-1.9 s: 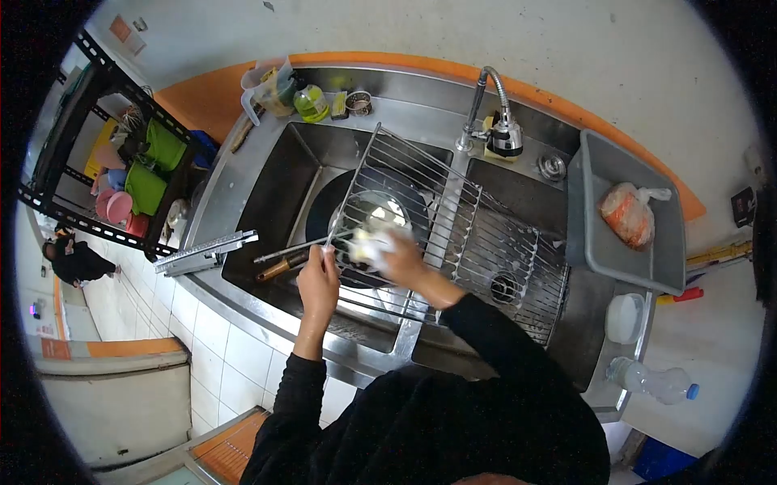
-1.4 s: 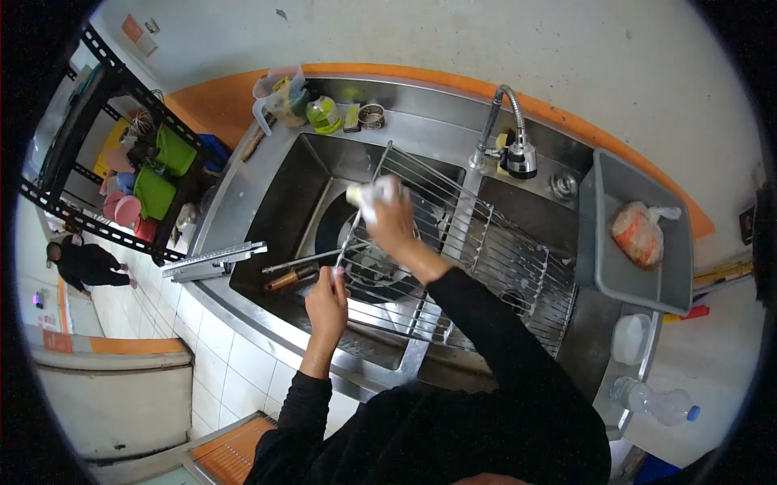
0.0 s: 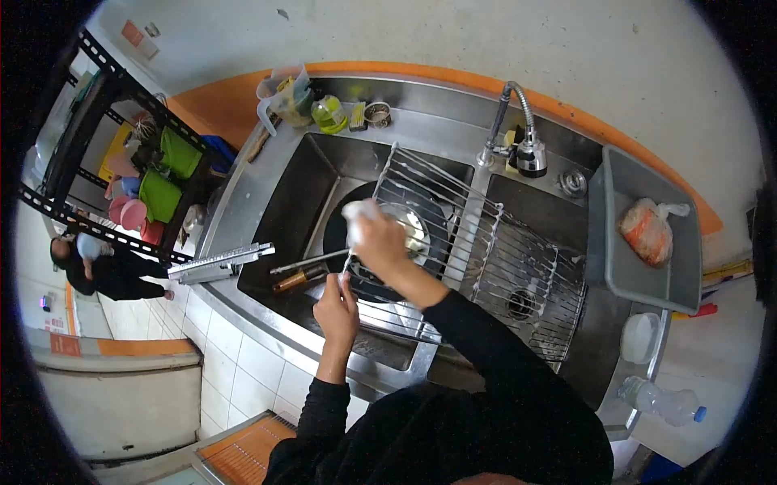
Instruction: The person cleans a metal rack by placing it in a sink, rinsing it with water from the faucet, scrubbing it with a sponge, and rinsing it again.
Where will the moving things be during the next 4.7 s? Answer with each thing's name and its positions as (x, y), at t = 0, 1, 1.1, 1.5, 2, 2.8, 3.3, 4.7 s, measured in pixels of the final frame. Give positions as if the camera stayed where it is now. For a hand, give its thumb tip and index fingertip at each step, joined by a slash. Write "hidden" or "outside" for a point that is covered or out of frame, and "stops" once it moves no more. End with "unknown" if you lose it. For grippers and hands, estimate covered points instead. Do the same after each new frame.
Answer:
metal wire rack: (467, 253) (488, 279) (486, 279) (486, 282) (486, 283) (485, 275) (483, 273) (477, 271)
yellow soapy sponge: (358, 218) (475, 323) (495, 330) (537, 333) (495, 342) (526, 300) (537, 307) hidden
right hand: (356, 227)/(354, 216) (465, 327)/(469, 313) (482, 336)/(485, 320) (532, 335)/(545, 324) (491, 353)/(497, 338) (517, 303)/(533, 289) (529, 314)/(533, 305) (564, 305)/(569, 296)

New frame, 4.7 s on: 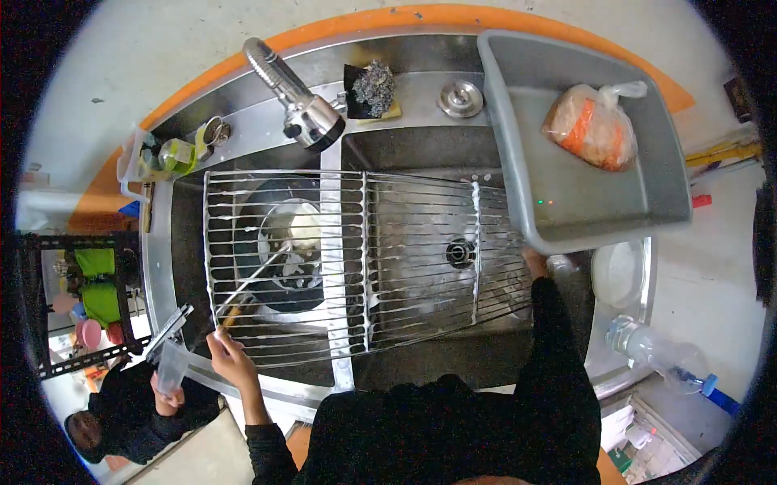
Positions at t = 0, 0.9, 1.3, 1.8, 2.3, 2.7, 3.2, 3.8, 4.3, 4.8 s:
metal wire rack: (368, 259) (374, 254) (374, 251) (377, 234) (379, 235) (377, 248) (365, 262) (369, 257) (369, 242) (386, 226)
yellow soapy sponge: hidden (516, 297) (464, 315) (358, 346) (383, 338) (515, 275) (524, 271) (531, 268) (514, 245) (493, 255)
right hand: (521, 235)/(524, 223) (510, 294)/(516, 289) (462, 309)/(471, 305) (362, 356)/(363, 335) (388, 346)/(385, 326) (517, 279)/(521, 260) (519, 222)/(525, 216) (528, 264)/(531, 263) (509, 252)/(515, 257) (431, 267)/(436, 253)

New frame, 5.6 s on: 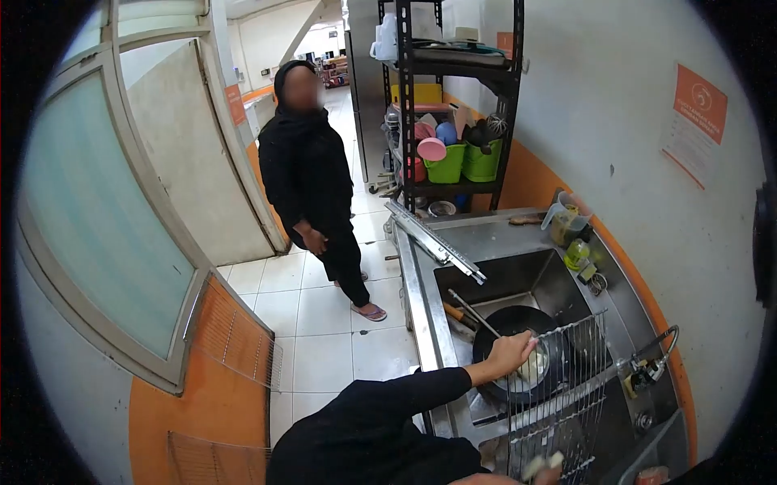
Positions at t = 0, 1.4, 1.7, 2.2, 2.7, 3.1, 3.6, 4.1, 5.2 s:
yellow soapy sponge: (541, 464) (555, 454) (552, 448) (553, 471) (543, 475) (545, 484) (561, 466) (541, 349) (568, 348)
left hand: (535, 338)/(525, 338) (536, 339)/(527, 339) (539, 340)/(529, 339) (536, 339)/(529, 337) (539, 344)/(528, 343) (492, 224)/(488, 234) (525, 245)/(521, 253) (543, 332)/(541, 339) (537, 334)/(534, 345)
right hand: (538, 453)/(544, 450) (549, 453)/(570, 446) (546, 445)/(560, 439) (550, 470)/(558, 464) (537, 474)/(542, 473) (548, 480)/(555, 480) (565, 466)/(569, 464) (528, 360)/(534, 350) (564, 358)/(569, 351)

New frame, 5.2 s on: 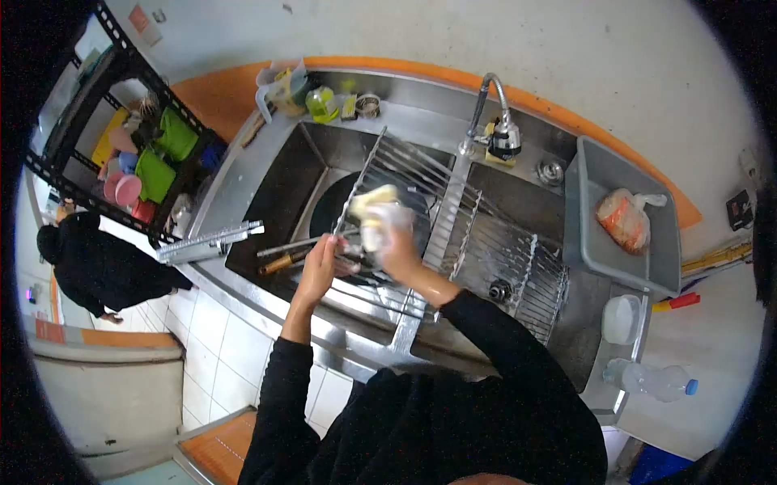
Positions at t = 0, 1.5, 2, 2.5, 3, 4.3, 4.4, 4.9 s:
metal wire rack: (452, 242) (462, 252) (464, 252) (463, 251) (464, 253) (451, 258) (451, 254) (441, 255)
yellow soapy sponge: (376, 212) (510, 228) (534, 262) (542, 250) (535, 300) (631, 329) stops
right hand: (383, 225)/(380, 213) (503, 232)/(506, 222) (523, 267)/(530, 253) (539, 254)/(544, 247) (530, 298)/(538, 290) (526, 149)/(524, 141) (520, 134)/(516, 125) (504, 137)/(503, 129)

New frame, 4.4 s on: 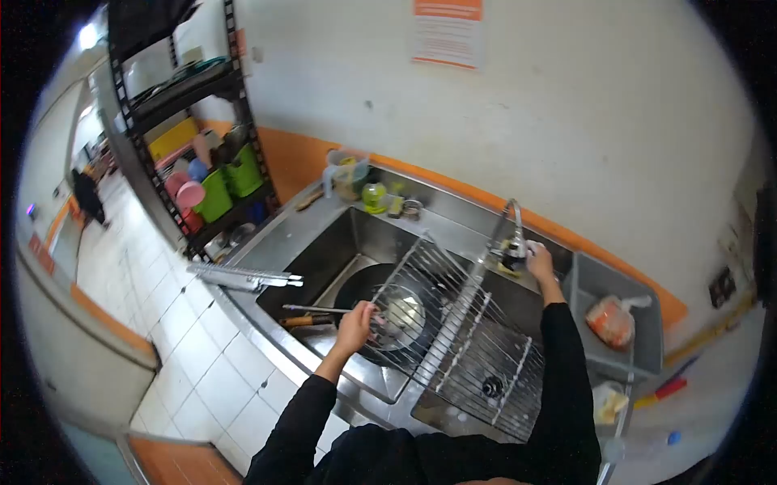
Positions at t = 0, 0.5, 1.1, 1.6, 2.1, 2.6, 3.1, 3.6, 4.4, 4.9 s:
chrome flexible faucet with spray head: (516, 252) (516, 252) (516, 252) (516, 252) (514, 250) (506, 246) (505, 248) (505, 248) (475, 235) (460, 221)
left hand: (370, 303)/(372, 305) (370, 303)/(372, 307) (368, 303)/(371, 304) (370, 301)/(373, 306) (370, 301)/(373, 306) (371, 302)/(372, 306) (372, 303)/(376, 309) (370, 301)/(372, 308) (401, 291)/(384, 281) (438, 240)/(427, 231)
right hand: (527, 247)/(525, 240) (514, 251)/(515, 244) (507, 265)/(507, 262) (499, 284)/(491, 288) (533, 236)/(520, 239) (510, 248)/(503, 249) (504, 280)/(505, 275) (489, 309)/(482, 312) (466, 230)/(484, 215) (455, 213)/(484, 201)

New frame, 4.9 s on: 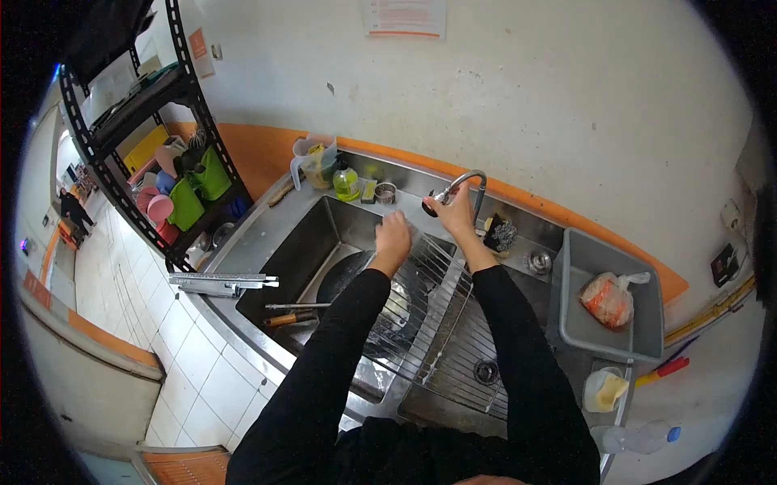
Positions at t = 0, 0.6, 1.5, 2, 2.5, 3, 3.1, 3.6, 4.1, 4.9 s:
chrome flexible faucet with spray head: (433, 204) (464, 213) (467, 225) (467, 225) (473, 222) (488, 228) (501, 229) (511, 227) (488, 229) (501, 243)
left hand: (411, 226)/(399, 217) (442, 270)/(448, 253) (449, 292)/(459, 276) (445, 282)/(454, 264) (468, 288)/(470, 272) (476, 283)/(469, 273) (475, 286)/(469, 273) (446, 292)/(448, 273) (503, 403)/(502, 387) outside
right hand: (426, 196)/(458, 180) (451, 215)/(471, 191) (443, 237)/(434, 244) (471, 226)/(464, 224) (462, 222)/(472, 207) (481, 234)/(484, 217) (494, 236)/(493, 219) (501, 242)/(502, 219) (488, 224)/(502, 192) (556, 216)/(559, 192)

